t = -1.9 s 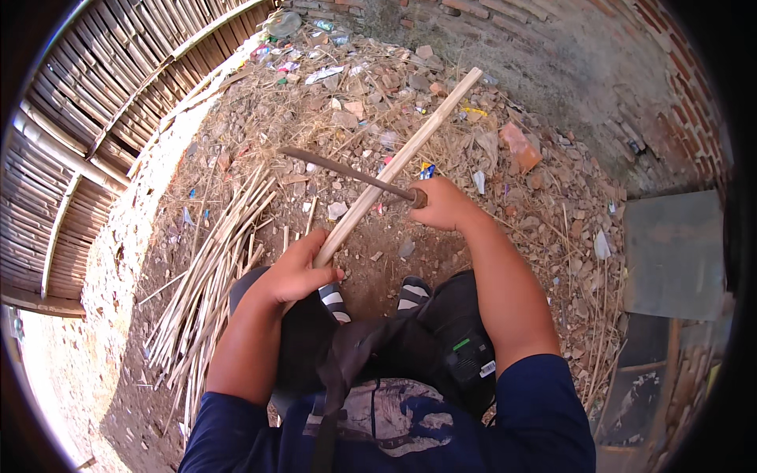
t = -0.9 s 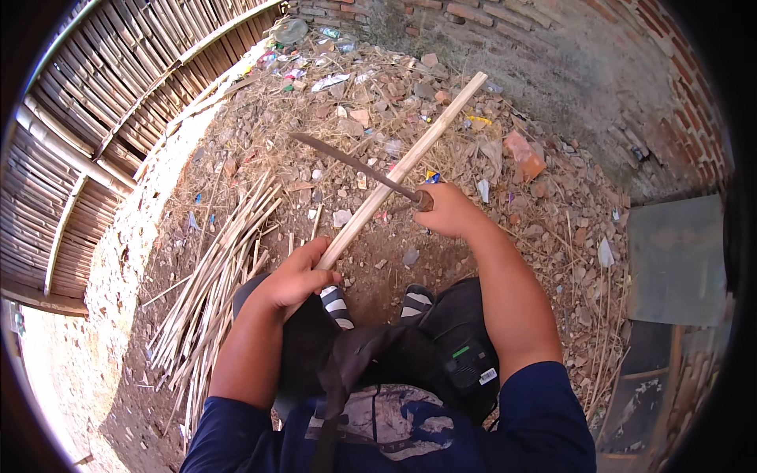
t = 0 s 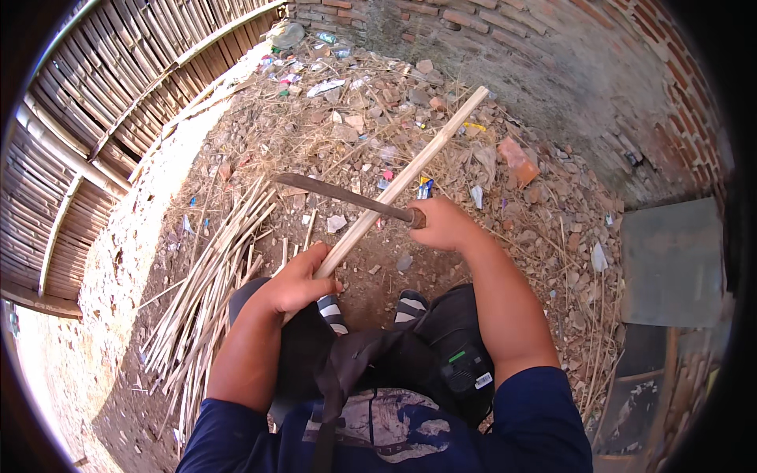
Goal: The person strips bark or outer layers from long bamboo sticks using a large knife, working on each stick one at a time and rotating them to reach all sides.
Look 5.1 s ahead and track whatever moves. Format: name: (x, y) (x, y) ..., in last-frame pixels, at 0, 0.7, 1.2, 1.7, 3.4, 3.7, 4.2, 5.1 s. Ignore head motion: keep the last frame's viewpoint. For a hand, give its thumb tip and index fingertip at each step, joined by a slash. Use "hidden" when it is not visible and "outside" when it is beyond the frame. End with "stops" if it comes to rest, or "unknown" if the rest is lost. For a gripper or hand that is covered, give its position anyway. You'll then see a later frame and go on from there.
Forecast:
long split bamboo stick: (382, 202) (380, 189) (378, 194) (382, 192) (385, 184) (388, 194) (389, 198) (381, 195)
large knife with wooden handle: (358, 200) (356, 182) (372, 172) (411, 140) (409, 145) (380, 173) (363, 195) (390, 153)
left hand: (339, 287)/(334, 271) (340, 290)/(338, 263) (344, 294)/(341, 265) (345, 291)/(345, 262) (325, 307)/(320, 290) (324, 305)/(318, 292) (325, 303)/(321, 289) (327, 298)/(323, 282)
right hand: (414, 233)/(418, 223) (409, 224)/(415, 218) (414, 222)/(416, 214) (433, 200)/(436, 195) (431, 207)/(433, 200) (420, 220)/(421, 210) (408, 230)/(413, 222) (421, 212)/(424, 204)

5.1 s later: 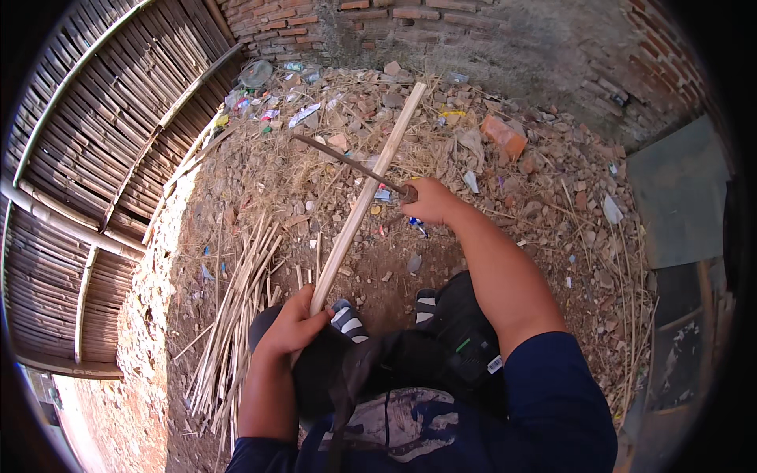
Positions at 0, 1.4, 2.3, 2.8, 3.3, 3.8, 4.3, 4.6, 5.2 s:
long split bamboo stick: (360, 208) (367, 207) (376, 208) (374, 214) (371, 221) (357, 217) (349, 218) (364, 222) (363, 221)
large knife with wooden handle: (360, 167) (402, 136) (416, 128) (358, 196) (348, 216) (358, 206) (354, 188) (371, 171) (373, 170)
left hand: (332, 315)/(327, 301) (335, 319)/(329, 304) (337, 323)/(330, 309) (329, 316)/(319, 306) (329, 312)/(320, 310) (323, 308)/(316, 308) (328, 315)/(316, 311) (334, 328)/(320, 316) (330, 330)/(322, 317)
right hand: (404, 214)/(406, 205) (423, 195)/(423, 191) (431, 192)/(432, 190) (417, 218)/(415, 209) (408, 233)/(407, 222) (415, 230)/(409, 219) (407, 218)/(408, 209) (409, 219)/(410, 209) (411, 215)/(416, 208)

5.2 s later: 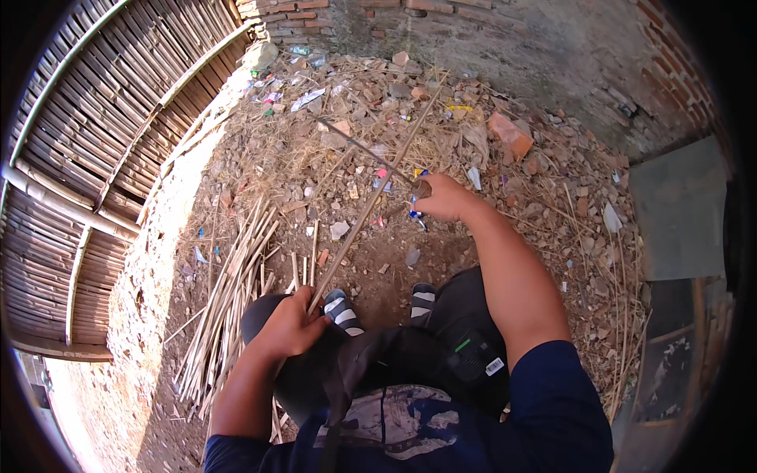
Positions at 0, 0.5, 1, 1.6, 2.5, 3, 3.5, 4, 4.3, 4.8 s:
long split bamboo stick: (365, 210) (361, 211) (365, 222) (359, 214) (350, 195) (360, 204) (361, 207) (352, 200) (354, 199) (363, 206)
large knife with wooden handle: (378, 158) (344, 195) (344, 207) (385, 145) (354, 185) (353, 193) (338, 204) (354, 167) (334, 197) (367, 151)
left hand: (325, 322)/(317, 308) (326, 328)/(318, 311) (330, 333)/(321, 315) (333, 331)/(322, 312) (331, 269)/(321, 265) (354, 276)/(336, 262) (356, 283)/(335, 266) (356, 282)/(339, 259) (353, 287)/(341, 263) (354, 288)/(341, 270)
right hand: (415, 208)/(420, 201) (406, 224)/(406, 213) (403, 234)/(406, 220) (421, 204)/(425, 197) (411, 214)/(413, 205) (406, 222)/(410, 213) (390, 231)/(394, 217) (397, 213)/(402, 203) (395, 215)/(398, 206) (406, 203)/(409, 196)

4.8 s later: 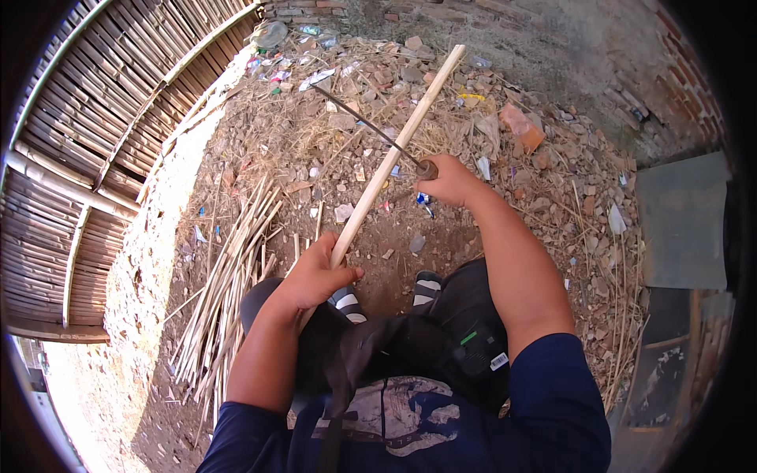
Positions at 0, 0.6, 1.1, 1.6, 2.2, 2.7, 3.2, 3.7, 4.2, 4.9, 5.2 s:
long split bamboo stick: (373, 189) (376, 195) (378, 196) (380, 192) (378, 193) (377, 187) (382, 192) (380, 183) (376, 180) (401, 197) (401, 203)
large knife with wooden handle: (378, 132) (351, 188) (373, 150) (377, 140) (383, 141) (389, 122) (372, 152) (395, 126) (385, 116) (444, 104) (474, 101)
left hand: (360, 274)/(347, 255) (359, 274)/(347, 249) (361, 271)/(342, 251) (369, 273)/(342, 253) (366, 273)/(345, 256) (369, 276)/(350, 254) (370, 285)/(352, 258) (369, 286)/(354, 254) (366, 286)/(349, 255) (361, 299)/(344, 252) (283, 382)/(255, 361)
right hand: (416, 188)/(419, 181) (410, 210)/(414, 200) (421, 196)/(428, 188) (423, 188)/(427, 180) (425, 190)/(430, 185) (426, 182)/(431, 177) (420, 197)/(426, 191) (437, 180)/(441, 175) (425, 181)/(427, 174) (434, 174)/(419, 161) (447, 158)/(433, 145)

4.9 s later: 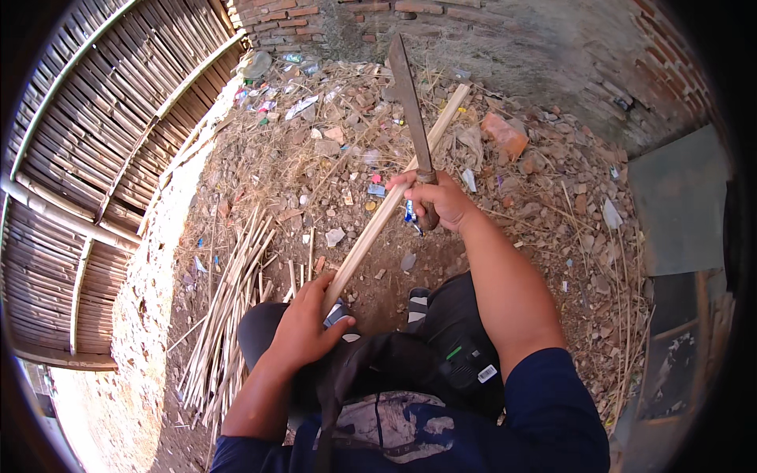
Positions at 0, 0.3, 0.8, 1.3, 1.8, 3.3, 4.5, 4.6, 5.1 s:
long split bamboo stick: (378, 220) (378, 226) (363, 224) (351, 219) (344, 215) (342, 228) (330, 228) (320, 216) (324, 220)
large knife with wooden handle: (414, 124) (443, 117) (452, 93) (327, 222) (335, 186) (304, 278) (299, 294) (304, 217) (302, 255)
left hand: (347, 320)/(328, 277) (280, 401)/(252, 382) (284, 401)/(269, 400) (283, 388)/(269, 392) (282, 385)/(271, 391) (281, 383)/(271, 390) (277, 378)/(272, 386) stops
right hand: (409, 194)/(395, 183) (421, 177)/(407, 166) (428, 157)/(431, 152) (384, 239)/(388, 225) (385, 229)/(385, 215) (370, 277)/(358, 261) (360, 268)/(354, 256) (364, 247)/(361, 235) (365, 266)/(357, 254)

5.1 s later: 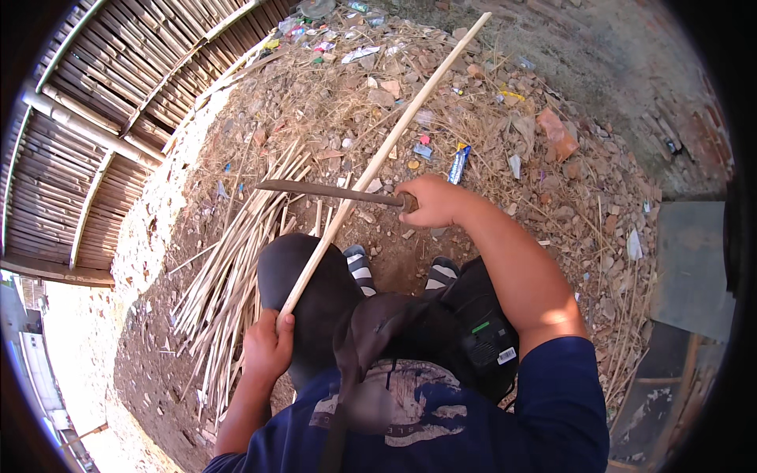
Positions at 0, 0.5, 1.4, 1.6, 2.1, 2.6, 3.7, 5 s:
large knife with wooden handle: (344, 193) (364, 157) (339, 207) (355, 183) (356, 187) (347, 183) (335, 205) (346, 218)
right hand: (408, 218)/(401, 204) (416, 197)/(416, 182) (401, 226)/(396, 209) (404, 222)/(401, 205) (408, 218)/(406, 201) (402, 217)/(401, 200) (402, 216)/(398, 194) (404, 227)/(406, 207)

